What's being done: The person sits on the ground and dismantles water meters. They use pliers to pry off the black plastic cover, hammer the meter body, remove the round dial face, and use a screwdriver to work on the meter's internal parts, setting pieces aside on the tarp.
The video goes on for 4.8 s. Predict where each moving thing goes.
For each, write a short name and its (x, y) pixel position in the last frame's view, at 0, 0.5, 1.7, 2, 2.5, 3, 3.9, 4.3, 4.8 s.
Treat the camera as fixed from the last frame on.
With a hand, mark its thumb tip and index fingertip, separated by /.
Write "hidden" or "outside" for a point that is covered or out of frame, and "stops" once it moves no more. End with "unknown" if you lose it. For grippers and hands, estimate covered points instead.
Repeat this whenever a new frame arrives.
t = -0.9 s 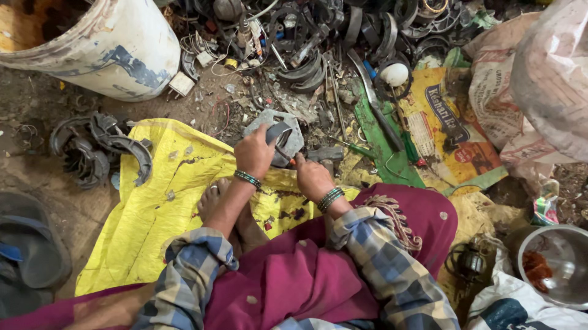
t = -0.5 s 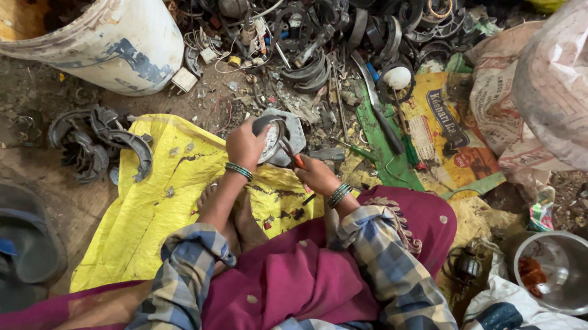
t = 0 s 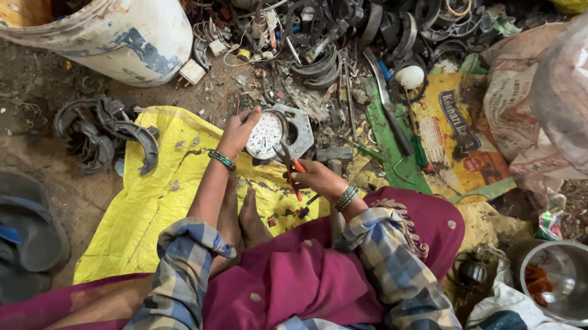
round water meter with black rim and white dial: (266, 135) (280, 138) (286, 143) (277, 141) (279, 136) (288, 135) (295, 137) (297, 140) (298, 141)
red-handled pliers: (292, 167) (288, 167) (290, 166) (281, 172) (291, 160) (299, 157) (307, 155) (309, 157) (304, 159)
left hand: (268, 99)/(268, 115) (291, 128)/(287, 126) (299, 142)/(296, 130) (292, 129)/(290, 124) (294, 117)/(288, 114) (306, 97)/(306, 98) (312, 102)/(314, 105) (312, 107)/(315, 107) (312, 115)/(312, 111)
right hand: (287, 173)/(287, 177) (286, 174)/(283, 178) (287, 178)/(292, 176) (285, 183)/(287, 176) (290, 170)/(293, 162) (293, 162)/(291, 157) (302, 162)/(305, 158) (305, 166)/(311, 166) (300, 170)/(308, 163)

